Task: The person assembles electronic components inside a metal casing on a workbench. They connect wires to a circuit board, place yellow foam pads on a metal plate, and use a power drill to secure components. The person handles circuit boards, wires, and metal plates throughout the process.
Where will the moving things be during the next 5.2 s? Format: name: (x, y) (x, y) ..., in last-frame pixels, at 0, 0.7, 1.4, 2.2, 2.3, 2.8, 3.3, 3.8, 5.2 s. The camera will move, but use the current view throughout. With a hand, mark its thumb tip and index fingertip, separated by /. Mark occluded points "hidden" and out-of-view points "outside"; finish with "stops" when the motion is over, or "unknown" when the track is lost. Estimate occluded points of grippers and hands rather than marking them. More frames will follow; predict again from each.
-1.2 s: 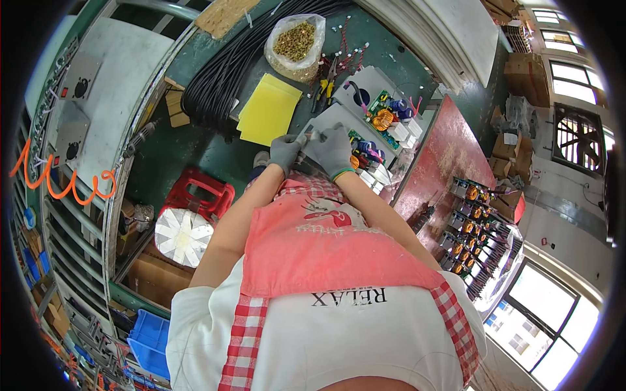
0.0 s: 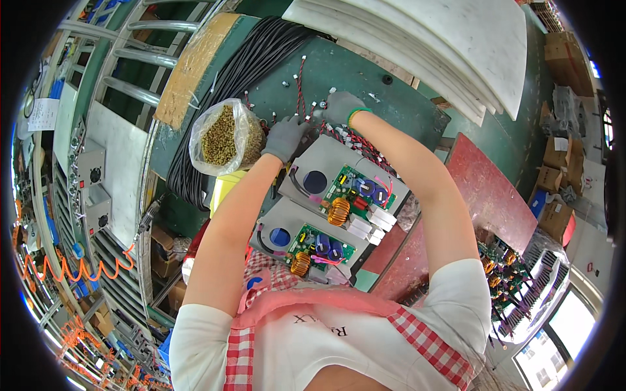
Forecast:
red-black twisted wire with white connectors: hidden hidden hidden (267, 261) (267, 262) (325, 232) hidden hidden (331, 204)
red-black twisted wire with white connectors: hidden hidden hidden (225, 237) (228, 237) (254, 253) (237, 235) (237, 237) (247, 247)
red-black twisted wire with white connectors: (299, 98) (280, 100) (242, 166) (200, 266) (194, 257) (231, 272) (217, 248) (215, 247) (208, 261)
left hand: (304, 138)/(304, 128) (275, 113)/(270, 102) (295, 188)/(308, 201) (236, 252)/(247, 254) (236, 251)/(246, 254) (258, 266)/(259, 254) (243, 248)/(249, 243) (242, 248)/(247, 240) (253, 262)/(259, 266)
right hand: (324, 115)/(336, 110) (348, 132)/(347, 122) (307, 241)/(293, 234) (303, 272)/(295, 255) (302, 274)/(296, 255) (332, 223)/(328, 207) (354, 171)/(349, 162) (354, 179)/(358, 171) (272, 235)/(278, 223)

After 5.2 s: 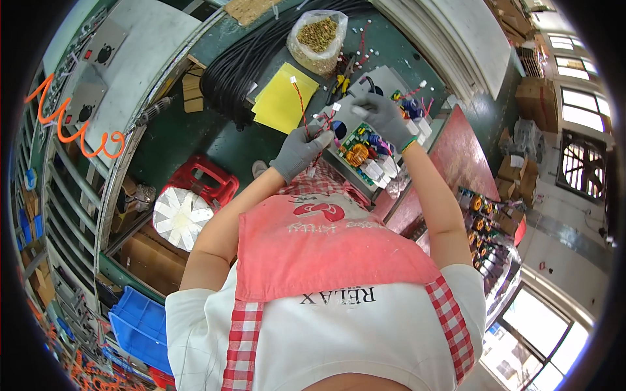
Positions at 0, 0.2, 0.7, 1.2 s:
red-black twisted wire with white connectors: (326, 119) (329, 132) (343, 128) hidden
red-black twisted wire with white connectors: (302, 107) (313, 119) (310, 129) (282, 122)
left hand: (328, 134)/(326, 146) (336, 149)/(333, 153) (319, 154)/(311, 149) (300, 150)/(298, 146)
right hand: (354, 112)/(355, 107) (337, 125)/(331, 121) (341, 122)/(339, 122) (364, 138)/(365, 136)

